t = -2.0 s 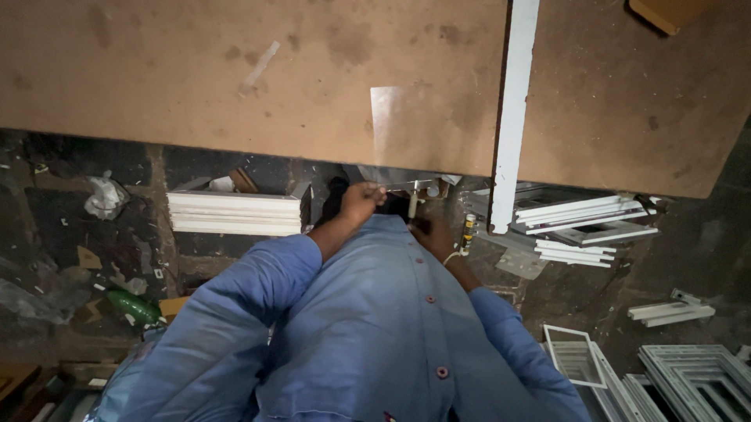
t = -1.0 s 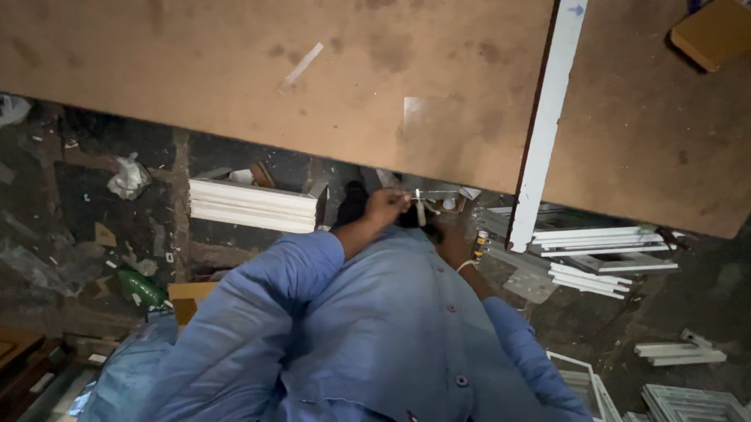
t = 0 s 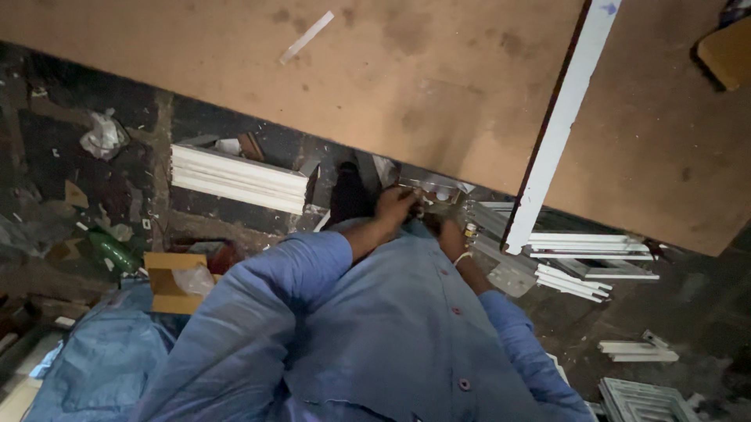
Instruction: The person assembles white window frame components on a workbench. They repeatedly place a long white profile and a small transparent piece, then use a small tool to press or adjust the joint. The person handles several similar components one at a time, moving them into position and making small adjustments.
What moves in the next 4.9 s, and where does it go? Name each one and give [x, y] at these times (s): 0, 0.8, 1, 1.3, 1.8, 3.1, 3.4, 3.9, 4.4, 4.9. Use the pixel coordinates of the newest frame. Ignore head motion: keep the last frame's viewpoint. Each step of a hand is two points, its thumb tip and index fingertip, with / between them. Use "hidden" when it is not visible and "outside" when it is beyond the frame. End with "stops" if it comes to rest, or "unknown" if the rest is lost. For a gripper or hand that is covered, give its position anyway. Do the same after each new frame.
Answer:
glass cutter with cream and amber handle: [420, 211] [402, 190] [367, 177] [363, 174] [414, 167] [412, 206] stops
left hand: [424, 185]/[427, 196] [421, 186]/[418, 200] [386, 173]/[384, 187] [377, 173]/[377, 180] [419, 186]/[409, 167] [454, 186]/[457, 185] [453, 180]/[458, 177] [444, 180]/[454, 177] [446, 179]/[452, 178] [447, 170]/[459, 163]
right hand: [424, 224]/[424, 214] [410, 205]/[408, 198] [427, 180]/[421, 174] [423, 175]/[404, 178] [418, 184]/[421, 176] [405, 224]/[408, 221] [404, 225]/[408, 223] [405, 230]/[407, 227] [406, 228]/[408, 225] [413, 228]/[415, 224]

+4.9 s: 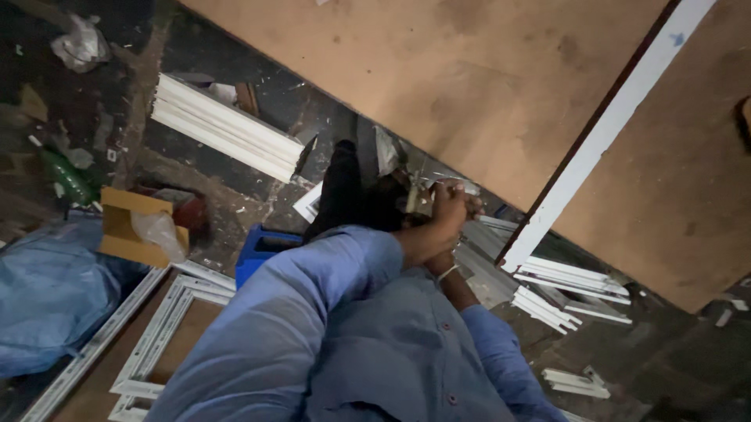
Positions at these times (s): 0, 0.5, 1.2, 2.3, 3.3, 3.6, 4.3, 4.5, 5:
glass cutter with cream and amber handle: [412, 200] [413, 204] [502, 202] [526, 165] [512, 169] [535, 206] [476, 221] [457, 212] [450, 210]
small transparent glass pane: [469, 127] [469, 125] [454, 111] [454, 111] [454, 125] [444, 113] [456, 136] stops
long white straightedge profile: [604, 131] [604, 131] [604, 131] outside [620, 97] [597, 103] [565, 96] [545, 98] [551, 84]
narrow glass offcut strip: hidden hidden [430, 154] outside outside stops
left hand: [460, 170]/[474, 167] [470, 184]/[470, 185] [411, 140]/[410, 133] outside [437, 138]/[468, 134] [436, 150]/[464, 123] [457, 158]/[486, 131] [463, 164]/[494, 129] [455, 191]/[510, 143]
right hand: [408, 223]/[411, 219] [412, 233]/[414, 229] [485, 221]/[496, 213] [501, 249]/[508, 248] [509, 179]/[520, 174] [529, 214]/[535, 215] [452, 222]/[485, 219] [435, 215]/[470, 208] [426, 216]/[463, 206]

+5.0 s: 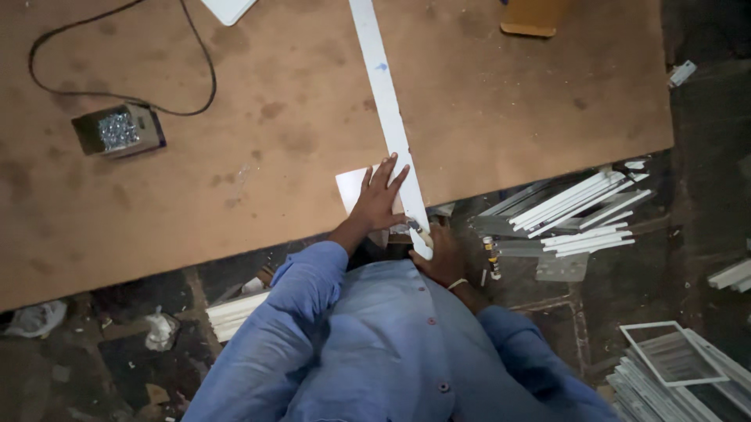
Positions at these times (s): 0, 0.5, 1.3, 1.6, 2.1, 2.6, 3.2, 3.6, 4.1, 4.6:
glass cutter with cream and amber handle: [425, 236] [418, 240] [412, 249] [412, 250] [420, 242] [469, 223] [465, 207] [445, 179] [427, 178] [421, 176]
long white straightedge profile: [391, 117] [389, 112] [396, 105] [400, 103] [409, 92] [406, 97] [409, 111] stops
left hand: [409, 223]/[407, 166] [406, 224]/[402, 168] [404, 231]/[396, 173] [403, 231]/[395, 173] [407, 225]/[397, 172] [405, 218]/[396, 171] [396, 199]/[391, 175] [400, 200]/[391, 177] [401, 199]/[395, 178] [402, 201]/[398, 178]
right hand: [411, 254]/[428, 226] [409, 257]/[425, 229] [407, 262]/[420, 240] [406, 264]/[420, 240] [413, 253]/[428, 234] [481, 224]/[462, 227] [478, 217]/[485, 205] [454, 184]/[455, 175] [427, 181]/[428, 165] [417, 181]/[419, 169]

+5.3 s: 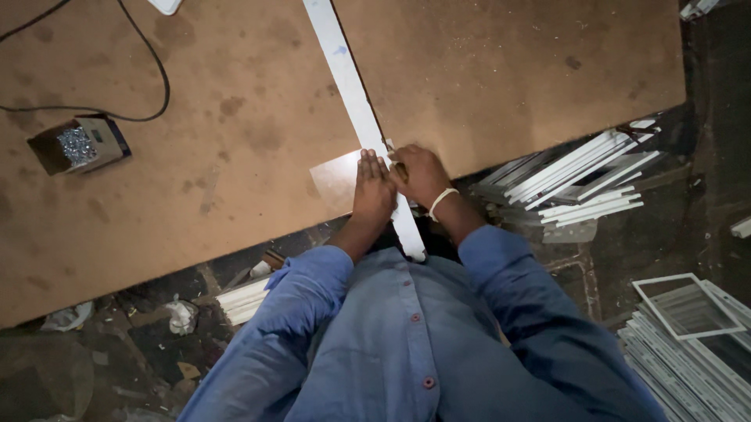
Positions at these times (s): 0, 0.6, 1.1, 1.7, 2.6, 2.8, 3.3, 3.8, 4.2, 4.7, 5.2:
glass cutter with cream and amber handle: [398, 165] [411, 193] [437, 206] [463, 91] [460, 89] [460, 89] [464, 85] [456, 122] [399, 220] [390, 234] [387, 240]
small transparent glass pane: [352, 179] [352, 179] [352, 179] [352, 169] [315, 181] [320, 177] [327, 172] [328, 174] [329, 191] [333, 193] [336, 193]
long white straightedge profile: [361, 117] [361, 117] [361, 117] [361, 117] [294, 7] outside [362, 124] stops
left hand: [387, 190]/[379, 158] [391, 202]/[377, 157] [392, 198]/[379, 157] [379, 186]/[364, 146] [337, 191]/[326, 169] [335, 191]/[331, 184] [342, 193]/[350, 211] [365, 201]/[370, 200] [331, 233]/[334, 229] [346, 233]/[352, 232] [351, 234]/[358, 235]
right hand: [392, 170]/[391, 157] [405, 199]/[408, 190] [438, 210]/[443, 204] [431, 134]/[452, 98] [414, 189]/[434, 166] [417, 193]/[438, 172] [446, 115]/[474, 107] [454, 150]/[453, 150] [414, 246]/[416, 231] [404, 258]/[407, 251] [407, 257]/[401, 248]

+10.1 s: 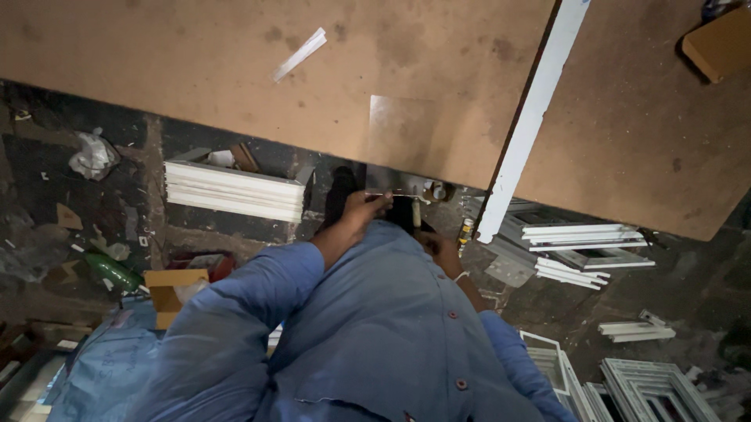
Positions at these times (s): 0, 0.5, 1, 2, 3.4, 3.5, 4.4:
glass cutter with cream and amber handle: [417, 216] [408, 211] [403, 205] [384, 205] [423, 211] [412, 205] [404, 194]
small transparent glass pane: [400, 145] [399, 146] [403, 143] [403, 133] [404, 121] stops
left hand: [391, 194]/[392, 197] [390, 193]/[392, 197] [392, 188]/[396, 193] [397, 200]/[393, 198] [382, 184]/[385, 181] [383, 182]/[389, 183] [379, 183]/[381, 186]
right hand: [419, 245]/[417, 229] [418, 241]/[413, 227] [422, 231]/[412, 219] [407, 229]/[401, 221] [435, 227]/[432, 228] [424, 222]/[420, 223] [417, 208]/[412, 202]

